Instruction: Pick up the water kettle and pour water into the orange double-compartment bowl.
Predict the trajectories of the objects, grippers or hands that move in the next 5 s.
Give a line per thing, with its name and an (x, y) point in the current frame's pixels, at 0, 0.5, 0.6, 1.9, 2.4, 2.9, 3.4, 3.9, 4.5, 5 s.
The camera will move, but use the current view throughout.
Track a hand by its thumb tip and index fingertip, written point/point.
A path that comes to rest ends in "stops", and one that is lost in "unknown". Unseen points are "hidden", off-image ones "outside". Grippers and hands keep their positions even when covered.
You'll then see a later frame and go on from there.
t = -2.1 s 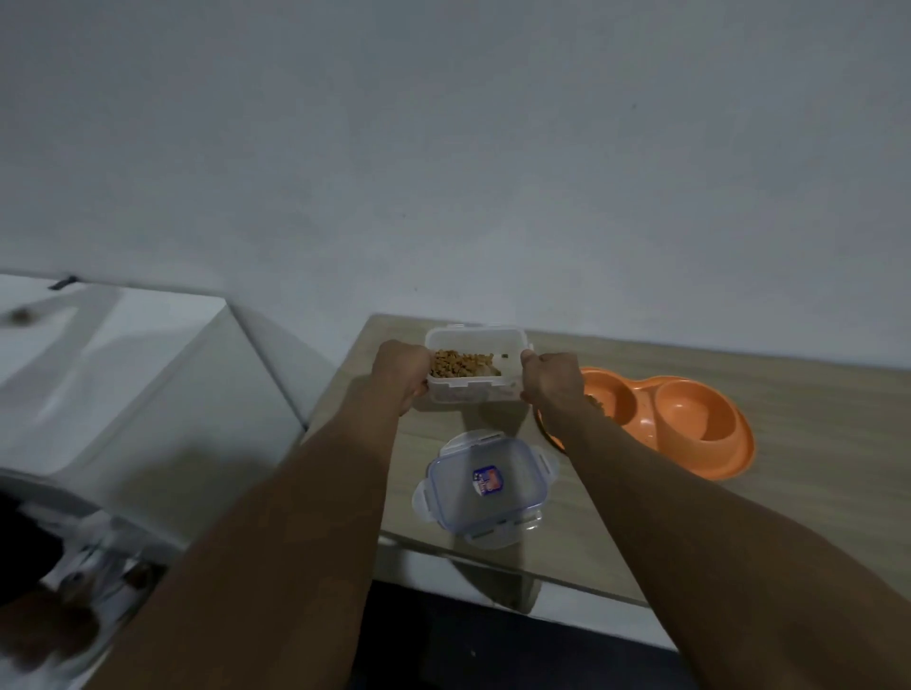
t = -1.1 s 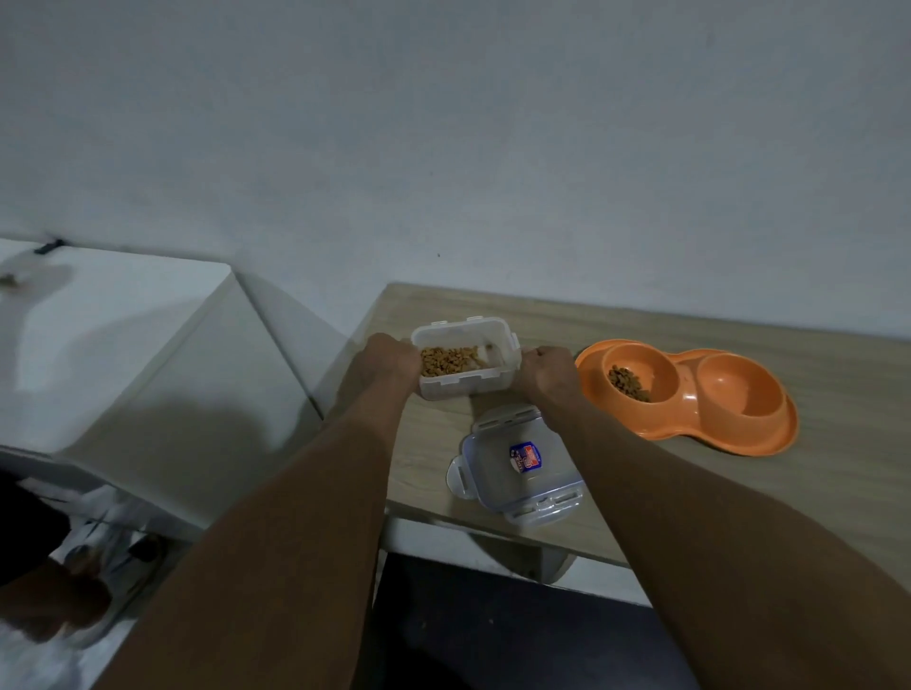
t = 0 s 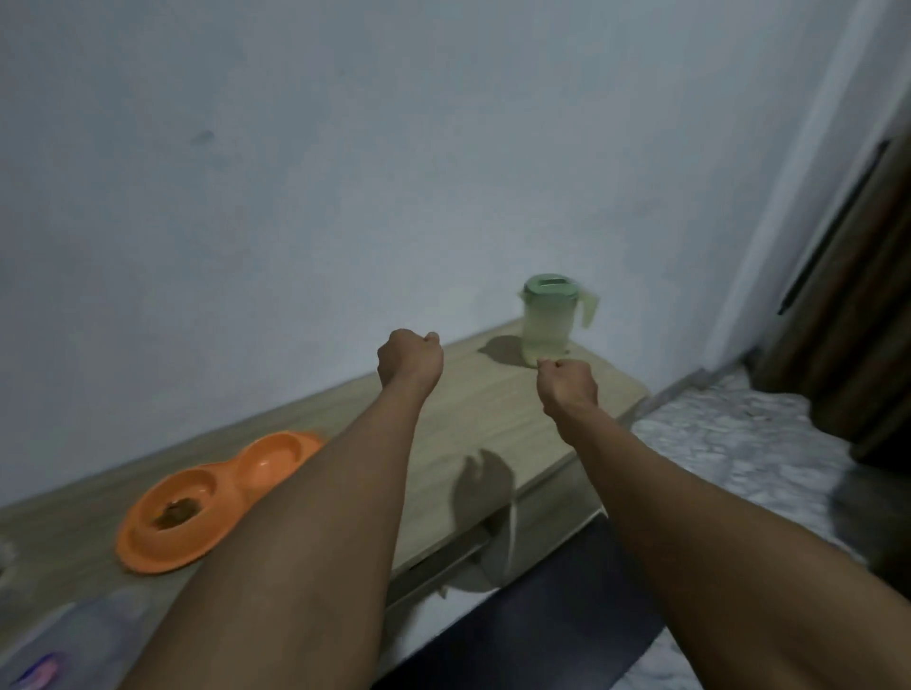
green lidded water pitcher: (549, 319) (549, 319) (549, 319) (545, 326) (478, 386) (348, 427) (318, 434) (327, 434) (330, 429) (324, 427)
left hand: (428, 337)/(426, 359) (529, 296)/(523, 316) (529, 286)/(524, 309) (516, 274)/(532, 289) (418, 321)/(456, 327) (276, 372)/(315, 377) (243, 412)/(280, 420) (250, 428)/(291, 429) (248, 429)/(291, 433) (243, 434)/(285, 433)
right hand: (541, 355)/(538, 377) (619, 303)/(621, 324) (615, 295)/(613, 316) (594, 279)/(583, 299) (518, 309)/(521, 342) (350, 339)/(369, 371) (290, 353)/(317, 379) (267, 370)/(300, 383) (266, 370)/(300, 380) (254, 373)/(290, 379)

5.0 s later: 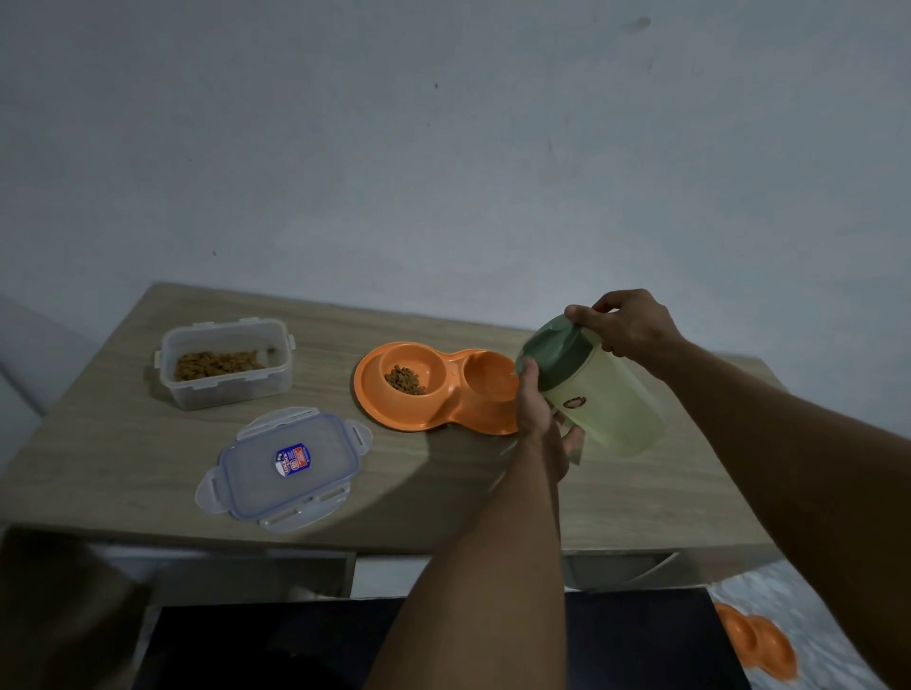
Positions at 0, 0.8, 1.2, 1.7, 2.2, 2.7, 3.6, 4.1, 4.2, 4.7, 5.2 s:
green lidded water pitcher: (591, 387) (595, 381) (597, 380) (600, 382) (606, 379) (609, 378) (611, 380) (609, 381) (606, 379) (603, 369) (663, 356)
left hand: (535, 357)/(558, 373) (539, 352)/(562, 369) (542, 351)/(562, 371) (543, 353)/(565, 372) (548, 351)/(569, 371) (548, 351)/(562, 371) (548, 352)/(562, 372) (548, 349)/(567, 373) (549, 348)/(568, 371) (583, 306)/(596, 320) (696, 294)/(686, 304)
right hand: (566, 303)/(586, 324) (564, 298)/(587, 319) (566, 298)/(588, 318) (570, 299)/(592, 317) (573, 298)/(596, 315) (576, 297)/(599, 314) (576, 297)/(600, 315) (576, 296)/(598, 316) (578, 295)/(601, 315) (666, 291)/(657, 322) (784, 307)/(756, 327)

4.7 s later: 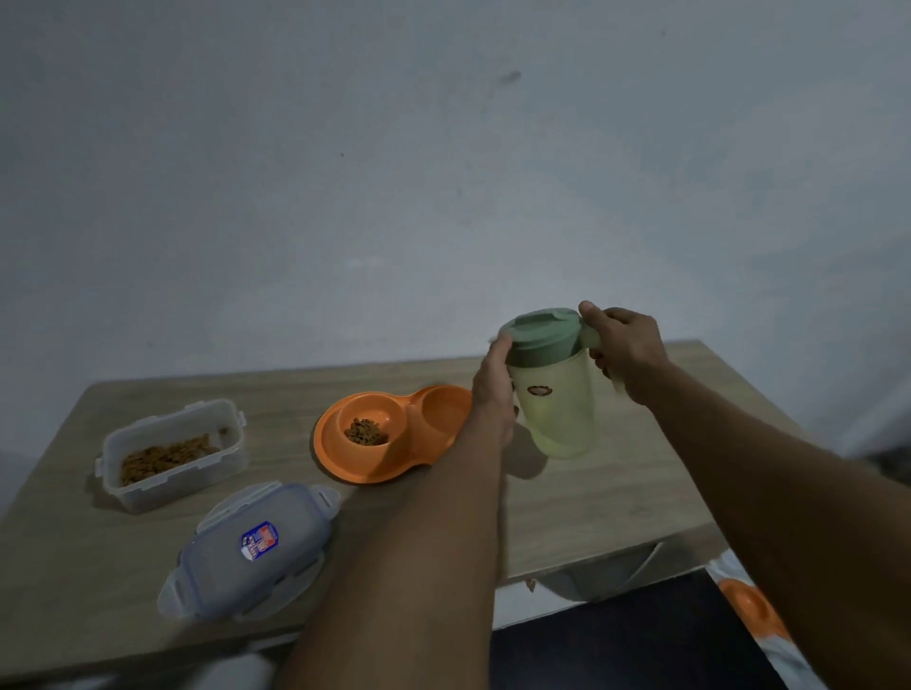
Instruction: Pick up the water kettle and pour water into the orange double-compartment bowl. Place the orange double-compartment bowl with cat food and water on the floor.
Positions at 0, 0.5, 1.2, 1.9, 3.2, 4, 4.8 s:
green lidded water pitcher: (551, 381) (606, 357) (702, 340) (689, 348) (701, 352) stops
left hand: (511, 331)/(528, 340) (609, 300)/(606, 309) (746, 307)/(742, 307) (735, 318)/(724, 316) (609, 288)/(625, 299) (359, 416)/(331, 423) (348, 427)/(326, 428)
right hand: (582, 303)/(581, 331) (687, 296)/(668, 318) (779, 294)/(771, 308) (762, 309)/(756, 321) (657, 274)/(658, 301) (474, 408)/(498, 406) (469, 408)/(489, 423)

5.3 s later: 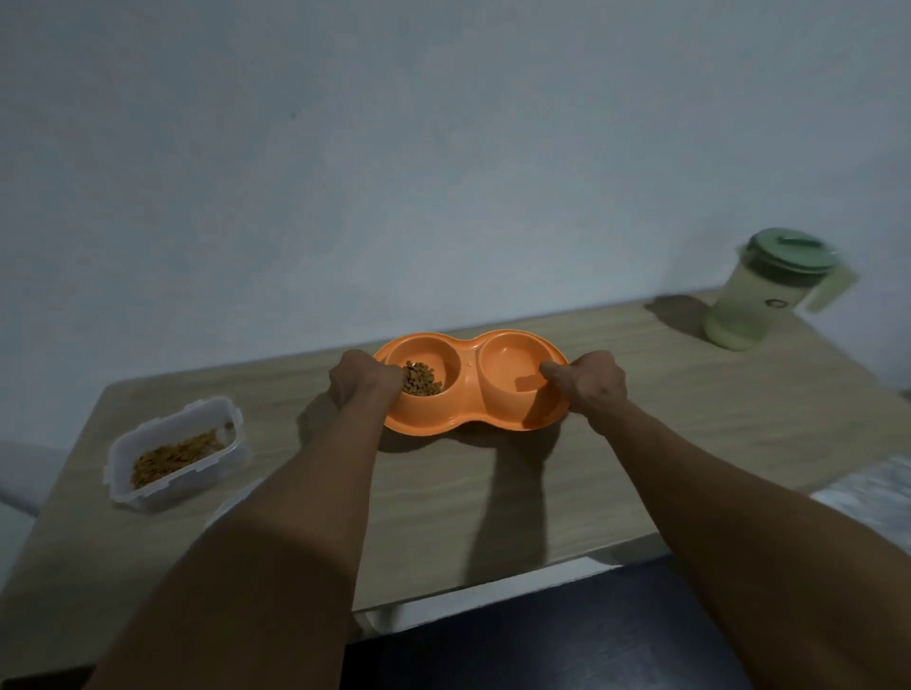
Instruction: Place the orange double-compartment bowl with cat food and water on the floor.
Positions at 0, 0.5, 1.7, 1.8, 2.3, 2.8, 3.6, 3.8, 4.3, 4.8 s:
orange double-compartment pet bowl: (470, 381) (718, 403) outside outside outside outside (785, 482) (774, 483) (761, 485) (758, 486)
left hand: (400, 375)/(381, 377) (647, 377)/(616, 373) outside outside outside outside (769, 474)/(764, 479) (759, 476)/(754, 480) (749, 480)/(738, 479) (750, 479)/(724, 475)
right hand: (535, 362)/(560, 381) (827, 399)/(849, 432) outside outside outside outside (828, 475)/(833, 476) (815, 478)/(821, 478) (802, 479)/(807, 479) (802, 480)/(808, 484)

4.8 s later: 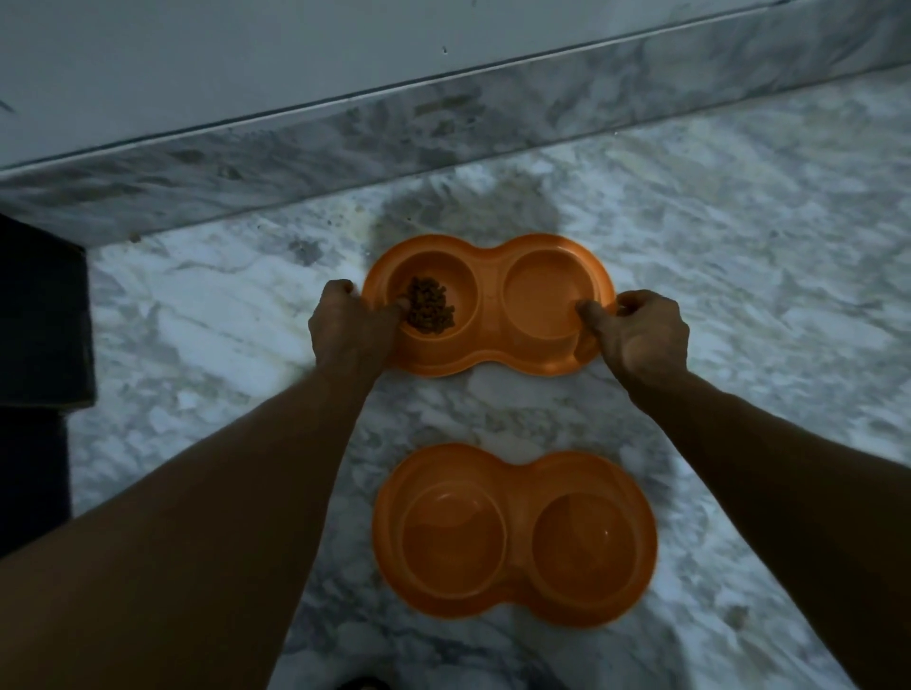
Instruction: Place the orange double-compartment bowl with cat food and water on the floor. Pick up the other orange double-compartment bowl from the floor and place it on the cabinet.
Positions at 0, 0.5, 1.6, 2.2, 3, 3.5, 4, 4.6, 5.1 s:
orange double-compartment pet bowl: (488, 304) (483, 280) (483, 280) (483, 280) (483, 280) hidden hidden hidden hidden
orange double-compartment pet bowl: (514, 534) (516, 531) (506, 553) hidden hidden hidden hidden hidden hidden
left hand: (403, 293)/(347, 278) (424, 467)/(356, 436) (364, 592)/(344, 574) unknown
right hand: (579, 295)/(612, 301) (596, 465)/(636, 440) (647, 594)/(683, 567) unknown

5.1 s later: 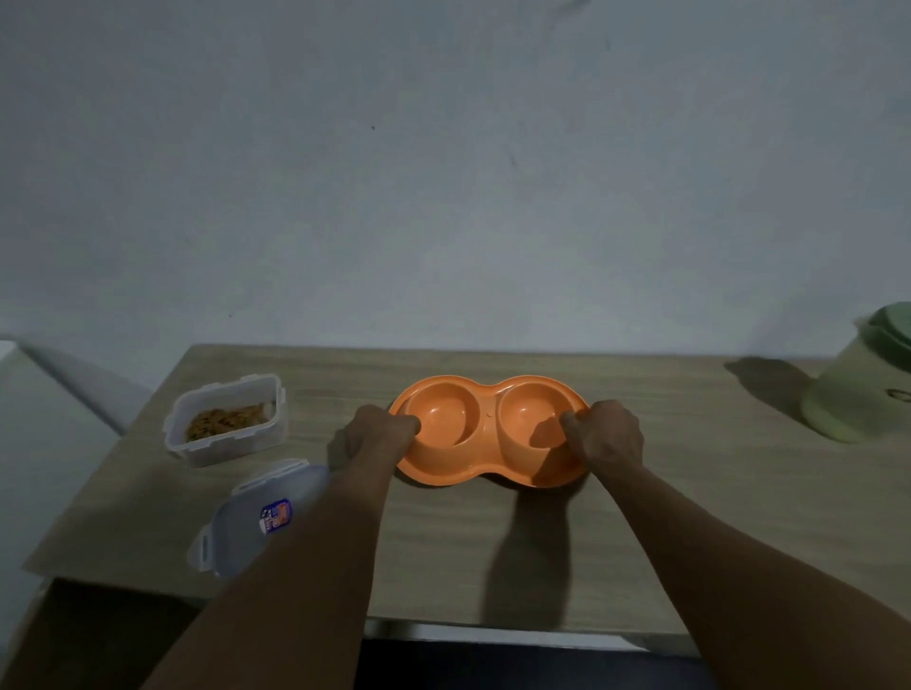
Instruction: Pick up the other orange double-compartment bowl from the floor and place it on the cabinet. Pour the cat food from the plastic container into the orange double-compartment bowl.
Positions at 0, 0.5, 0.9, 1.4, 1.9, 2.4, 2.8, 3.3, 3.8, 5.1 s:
clear plastic cat food container: (226, 420) (226, 420) (226, 420) (226, 420) (250, 400) (397, 361) (478, 364) stops
left hand: (417, 423)/(397, 428) (420, 416)/(398, 424) (358, 396)/(339, 411) (172, 427)/(148, 440) (200, 408)/(185, 413) (346, 379)/(350, 369) (379, 418)/(375, 402) (394, 444)/(394, 429) stops
right hand: (563, 410)/(579, 431) (557, 406)/(571, 429) (500, 371)/(509, 380) (291, 399)/(308, 410) (281, 392)/(298, 395) (400, 361)/(409, 370) (485, 368)/(504, 373) (464, 385)/(498, 374) (461, 380)/(499, 372) (465, 379)/(506, 379)

